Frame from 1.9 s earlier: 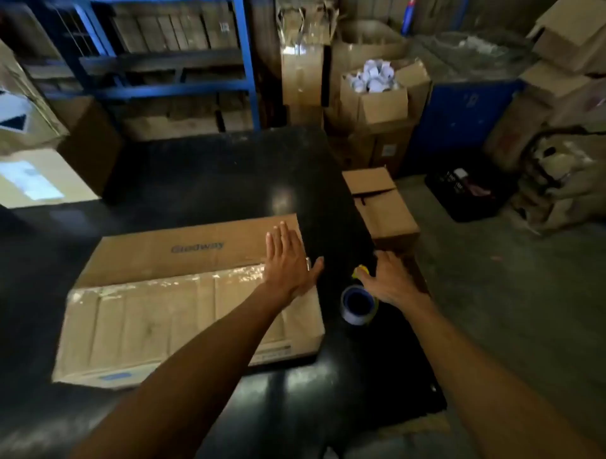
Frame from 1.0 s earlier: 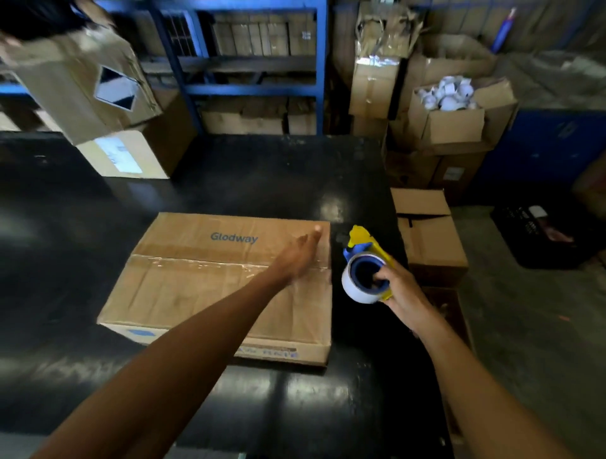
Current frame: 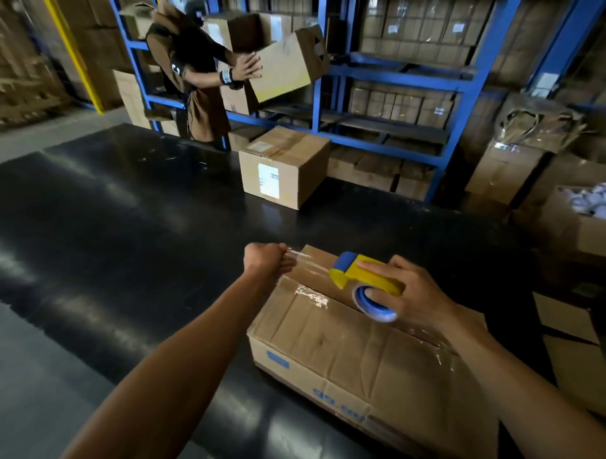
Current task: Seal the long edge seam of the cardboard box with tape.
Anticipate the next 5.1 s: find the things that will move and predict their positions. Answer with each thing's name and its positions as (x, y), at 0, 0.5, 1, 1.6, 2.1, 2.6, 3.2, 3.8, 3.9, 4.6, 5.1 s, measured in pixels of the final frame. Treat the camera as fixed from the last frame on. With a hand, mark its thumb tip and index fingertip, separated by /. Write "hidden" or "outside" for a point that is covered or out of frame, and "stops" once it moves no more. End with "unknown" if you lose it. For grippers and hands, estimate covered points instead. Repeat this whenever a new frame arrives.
yellow and blue tape dispenser: (369, 285) (341, 298) (338, 298) (336, 296) (345, 300) (400, 326) (435, 345) (484, 362) (482, 364) (578, 406) (605, 418)
left hand: (286, 253)/(292, 259) (276, 275)/(280, 276) (279, 277)/(256, 273) (297, 296)/(291, 274) (297, 297)/(298, 277) (347, 311)/(340, 290) (366, 330)/(369, 306) (430, 371)/(400, 319) (431, 373)/(400, 321) (434, 376)/(403, 321) (504, 427)/(466, 349)
right hand: (369, 291)/(363, 259) (345, 304)/(336, 287) (346, 306)/(334, 290) (333, 306)/(329, 286) (342, 308)/(336, 293) (392, 330)/(382, 313) (422, 346)/(406, 328) (468, 363)/(446, 338) (467, 365)/(445, 339) (560, 405)/(527, 373) (596, 424)/(556, 385)

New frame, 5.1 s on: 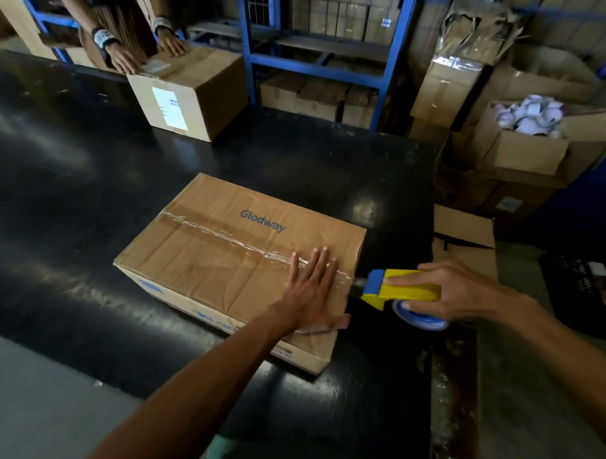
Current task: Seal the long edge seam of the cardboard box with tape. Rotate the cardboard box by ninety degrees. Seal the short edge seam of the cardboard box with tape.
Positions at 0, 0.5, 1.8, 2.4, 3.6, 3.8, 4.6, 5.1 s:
brown Glodway cardboard box: (243, 267) (243, 267) (283, 263) stops
yellow and blue tape dispenser: (404, 294) (374, 302) (301, 292) (234, 329) (251, 350) (254, 350) (260, 352) (291, 352)
left hand: (349, 317)/(332, 256) (352, 313)/(332, 255) (272, 351)/(299, 292) (217, 289)/(228, 300) (184, 306)/(182, 291) (184, 310)/(154, 269) (205, 323)/(225, 298) (202, 326)/(224, 299)
right hand: (404, 301)/(386, 275) (370, 315)/(353, 295) (302, 294)/(318, 259) (240, 349)/(237, 305) (247, 390)/(243, 343) (247, 393)/(245, 346) (251, 389)/(251, 345) (295, 388)/(282, 347)

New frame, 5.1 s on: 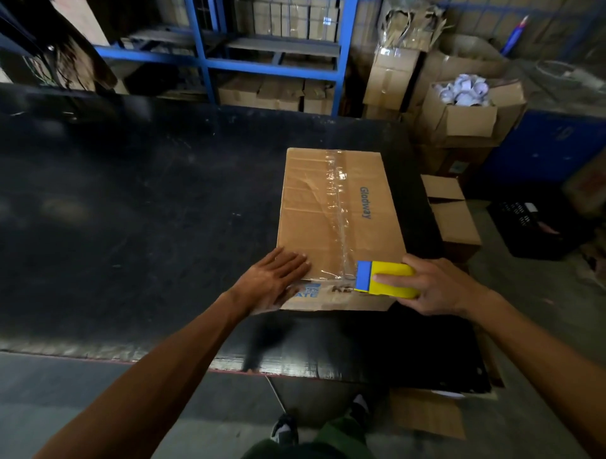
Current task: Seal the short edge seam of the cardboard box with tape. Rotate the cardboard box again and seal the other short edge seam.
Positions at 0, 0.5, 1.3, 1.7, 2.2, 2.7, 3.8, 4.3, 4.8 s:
brown Glodway cardboard box: (339, 227) (339, 227) (339, 227) (339, 227) (339, 227) (339, 227) (359, 236) (329, 224) (302, 220)
yellow and blue tape dispenser: (386, 280) (387, 279) (429, 280) (462, 278) (440, 281) (452, 259) (421, 224) (431, 218) (409, 224)
left hand: (298, 285)/(307, 262) (333, 282)/(341, 259) (372, 283)/(377, 260) (372, 284)/(375, 258) (374, 284)/(376, 257) (417, 283)/(403, 262) (344, 278)/(335, 245) (363, 262)/(374, 227) (366, 255)/(343, 221)
right hand: (397, 305)/(378, 278) (393, 301)/(377, 277) (438, 306)/(419, 277) (471, 299)/(449, 274) (460, 312)/(439, 289) (464, 294)/(449, 269) (416, 225)/(416, 203) (423, 211)/(432, 195) (402, 214)/(412, 201)

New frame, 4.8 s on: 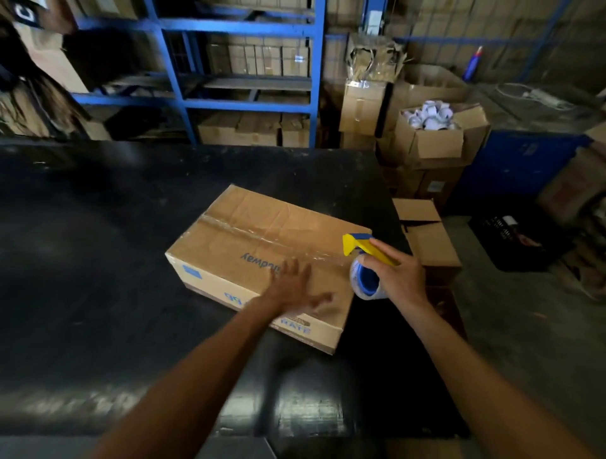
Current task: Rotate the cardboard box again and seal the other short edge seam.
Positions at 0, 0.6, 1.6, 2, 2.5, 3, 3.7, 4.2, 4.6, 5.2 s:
brown Glodway cardboard box: (267, 263) (287, 260) (284, 254) stops
yellow and blue tape dispenser: (369, 265) (367, 262) (328, 272) (301, 292) (291, 310) (278, 315) (275, 313) (285, 311) (327, 308) (327, 304)
left hand: (331, 299)/(309, 262) (265, 326)/(286, 274) (264, 250)/(299, 274) (260, 260)/(286, 280) (216, 292)/(223, 298) (217, 306)/(215, 299) (234, 310)/(235, 285) (234, 315)/(241, 292) (241, 314)/(245, 290) (291, 310)/(296, 283)
right hand: (361, 257)/(371, 241) (359, 255)/(369, 239) (335, 286)/(333, 254) (308, 309)/(304, 277) (308, 319)/(298, 288) (290, 334)/(280, 313) (287, 333)/(281, 317) (301, 332)/(291, 312) (350, 336)/(325, 306) (341, 326)/(324, 306)

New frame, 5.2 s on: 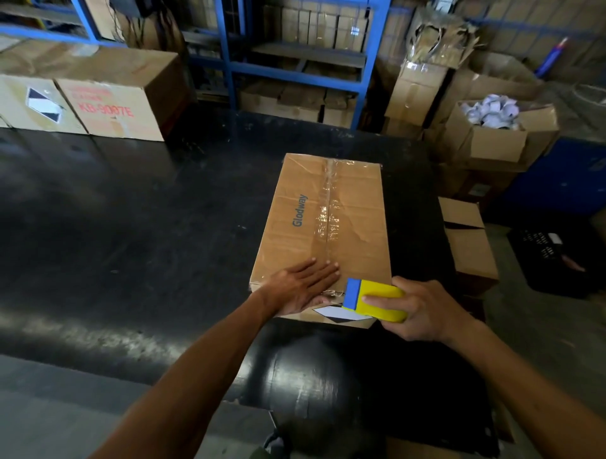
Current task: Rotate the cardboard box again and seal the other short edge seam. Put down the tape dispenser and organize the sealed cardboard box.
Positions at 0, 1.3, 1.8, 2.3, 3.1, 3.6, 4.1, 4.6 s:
brown Glodway cardboard box: (325, 237) (325, 237) (325, 237) (325, 237) (325, 237) (325, 237) (307, 228) (314, 224)
yellow and blue tape dispenser: (376, 300) (463, 308) (419, 305) (446, 291) (444, 341) stops
left hand: (326, 296)/(334, 269) (363, 301)/(374, 275) (364, 300)/(372, 273) (391, 299)/(392, 287) (397, 286)/(374, 254) (393, 286)/(355, 254) (288, 304)/(295, 251) (269, 260)/(277, 223)
right hand: (382, 323)/(366, 300) (464, 334)/(446, 305) (419, 337)/(406, 314) (432, 301)/(431, 281) (450, 335)/(443, 332) (412, 263)/(415, 248) (317, 259)/(325, 248) (328, 247)/(348, 230)

